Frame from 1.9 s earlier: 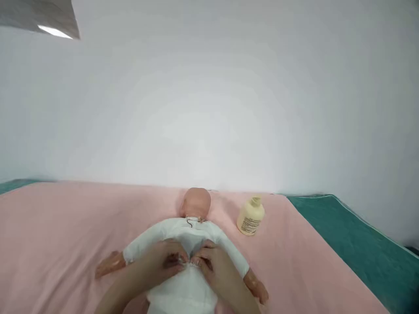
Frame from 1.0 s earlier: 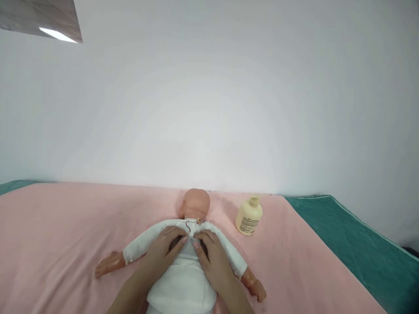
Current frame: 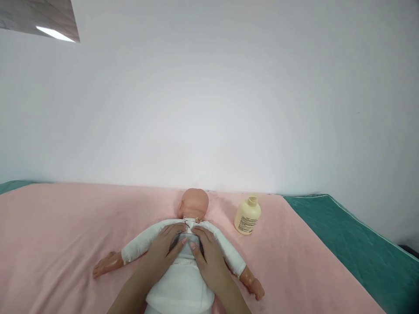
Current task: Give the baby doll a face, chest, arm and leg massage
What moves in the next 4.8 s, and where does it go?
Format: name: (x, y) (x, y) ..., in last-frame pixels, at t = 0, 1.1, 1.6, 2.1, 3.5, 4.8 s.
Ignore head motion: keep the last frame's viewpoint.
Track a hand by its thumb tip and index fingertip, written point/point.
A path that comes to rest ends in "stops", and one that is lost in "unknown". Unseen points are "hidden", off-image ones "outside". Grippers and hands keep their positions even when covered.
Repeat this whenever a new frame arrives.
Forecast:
left hand: (184, 238)/(187, 228) (184, 239)/(187, 228) (181, 236)/(184, 223) (163, 302)/(177, 305) unknown
right hand: (194, 242)/(191, 230) (191, 242)/(192, 227) (196, 242)/(193, 228) (190, 303)/(179, 310) (197, 265)/(190, 276) (198, 239)/(194, 235)

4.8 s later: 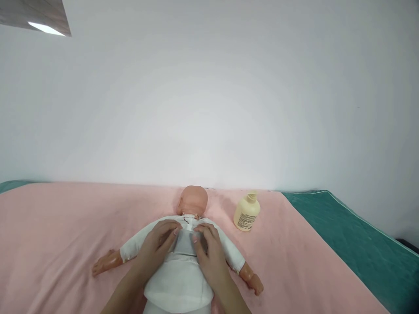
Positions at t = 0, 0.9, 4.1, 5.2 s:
left hand: (178, 229)/(182, 230) (181, 233)/(186, 226) (170, 276)/(181, 268) (185, 240)/(186, 250)
right hand: (197, 236)/(193, 232) (191, 239)/(189, 230) (196, 263)/(185, 275) (199, 243)/(193, 251)

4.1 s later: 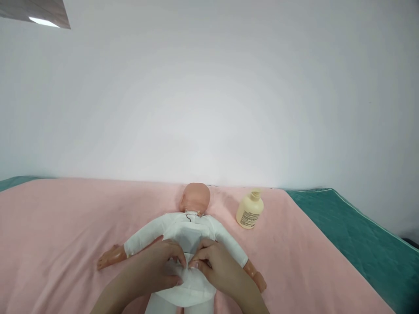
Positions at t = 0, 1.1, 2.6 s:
left hand: (173, 272)/(185, 265) (188, 237)/(189, 247) (188, 232)/(190, 226)
right hand: (199, 260)/(188, 272) (201, 240)/(196, 248) (198, 226)/(193, 230)

